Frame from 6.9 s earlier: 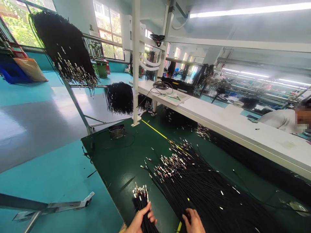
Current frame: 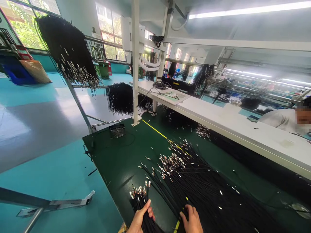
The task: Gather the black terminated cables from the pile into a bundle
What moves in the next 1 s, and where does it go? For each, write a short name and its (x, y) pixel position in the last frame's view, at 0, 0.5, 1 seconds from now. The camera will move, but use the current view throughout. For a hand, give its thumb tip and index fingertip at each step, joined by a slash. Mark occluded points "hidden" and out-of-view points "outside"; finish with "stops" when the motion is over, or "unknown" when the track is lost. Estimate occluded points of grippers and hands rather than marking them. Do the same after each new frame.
left hand: (151, 200)/(151, 210) (154, 200)/(154, 201) (152, 202)/(153, 211)

